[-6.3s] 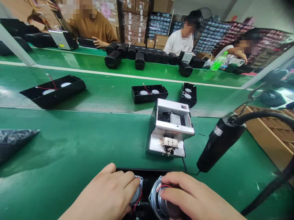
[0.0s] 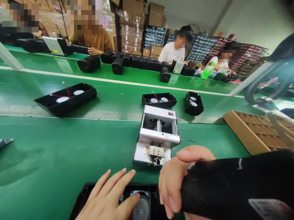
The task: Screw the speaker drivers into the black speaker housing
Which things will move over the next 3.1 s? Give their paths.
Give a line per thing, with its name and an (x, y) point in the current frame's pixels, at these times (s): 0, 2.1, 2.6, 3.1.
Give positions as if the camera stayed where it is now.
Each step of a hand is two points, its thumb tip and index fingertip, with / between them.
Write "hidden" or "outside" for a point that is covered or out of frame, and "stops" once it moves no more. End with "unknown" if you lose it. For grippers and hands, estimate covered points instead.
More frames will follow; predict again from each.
black electric screwdriver: (239, 188) hidden hidden (213, 123)

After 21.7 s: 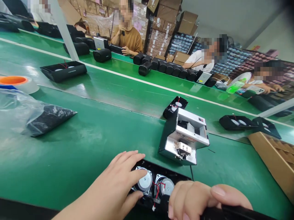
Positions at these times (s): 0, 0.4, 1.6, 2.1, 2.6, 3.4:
black electric screwdriver: (225, 214) (208, 194) hidden (283, 157) (225, 150) (171, 143)
black speaker housing: (155, 186) (154, 186) (155, 185) (156, 179) (160, 183) (154, 184)
left hand: (131, 187)/(147, 175) (134, 188)/(146, 177) (129, 185)/(145, 169) (138, 176)/(141, 150) (142, 202)/(138, 155) (143, 218)/(138, 156)
right hand: (227, 196)/outside (198, 182)/(171, 208) unknown

